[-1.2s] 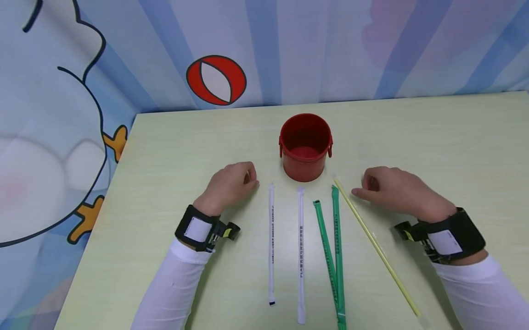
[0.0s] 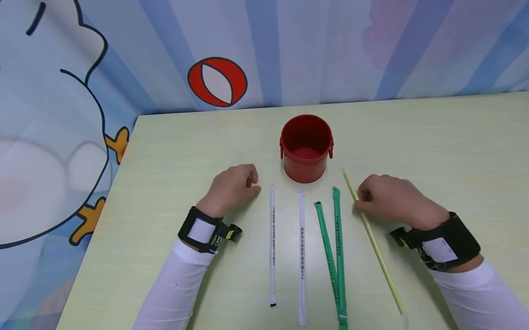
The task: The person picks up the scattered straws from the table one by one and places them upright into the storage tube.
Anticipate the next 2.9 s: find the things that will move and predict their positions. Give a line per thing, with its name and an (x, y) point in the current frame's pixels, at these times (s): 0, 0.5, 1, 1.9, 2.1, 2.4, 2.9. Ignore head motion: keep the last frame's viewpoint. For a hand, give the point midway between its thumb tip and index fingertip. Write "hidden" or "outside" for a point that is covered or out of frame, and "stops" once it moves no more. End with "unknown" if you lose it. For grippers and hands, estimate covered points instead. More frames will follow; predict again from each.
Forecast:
yellow straw in clear wrapper: (375, 245) (379, 221) (378, 192) (378, 144) (378, 136) (382, 119) hidden
right hand: (353, 205) (361, 186) (365, 159) (374, 120) (376, 115) (384, 101) unknown

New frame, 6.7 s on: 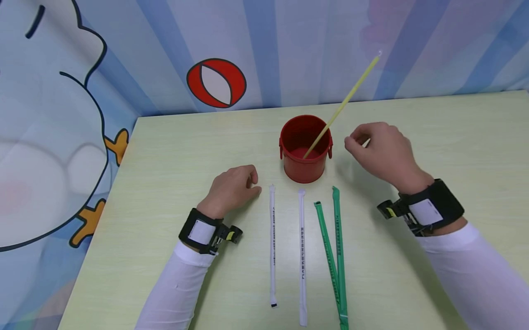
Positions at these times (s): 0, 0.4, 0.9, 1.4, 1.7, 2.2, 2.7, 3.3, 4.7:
short white wrapped straw: (273, 246) (273, 246) (273, 246) (273, 246) (273, 246) (273, 246) (270, 244) (267, 224) (263, 181)
left hand: (258, 185) (257, 185) (258, 185) (258, 186) (263, 194) (269, 202) (265, 200) (258, 185) (246, 147)
right hand: (342, 143) (351, 172) (355, 180) stops

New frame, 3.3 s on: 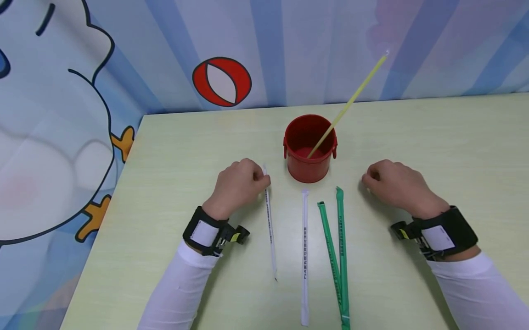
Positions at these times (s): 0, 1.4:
short white wrapped straw: (270, 224) (267, 180)
left hand: (261, 184) (250, 146)

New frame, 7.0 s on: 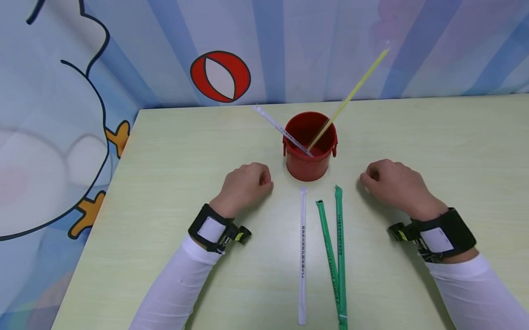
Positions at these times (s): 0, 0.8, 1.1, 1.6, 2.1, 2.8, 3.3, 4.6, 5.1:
green wrapped straw: (341, 258) (341, 258) (341, 257) (344, 257) (356, 253) (357, 228) (357, 204) (378, 145) (382, 115)
right hand: (359, 181) (342, 204) (340, 212) (340, 213) (342, 210) (349, 191) (355, 172) (384, 121) (394, 97)

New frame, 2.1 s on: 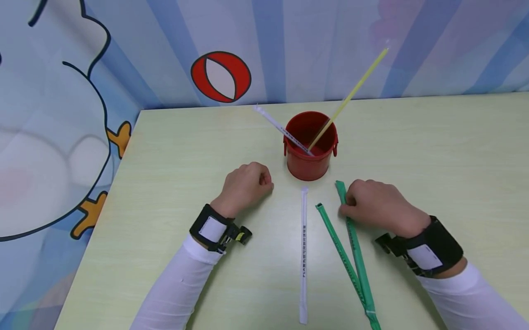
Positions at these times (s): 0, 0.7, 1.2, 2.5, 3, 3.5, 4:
green wrapped straw: (357, 252) (358, 228) (358, 204) (378, 144) (383, 114) (385, 93) (388, 74)
right hand: (343, 210) (350, 191) (355, 171) (385, 120) (395, 95) (400, 76) (403, 57)

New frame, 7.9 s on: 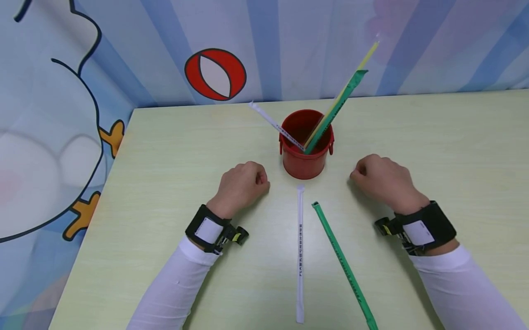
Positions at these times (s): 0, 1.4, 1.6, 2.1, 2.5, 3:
long white wrapped straw: (300, 253) (300, 253) (300, 253) (295, 250) (287, 242) (275, 232)
left hand: (265, 184) (296, 213) (298, 217) (293, 214) (284, 209) (272, 197)

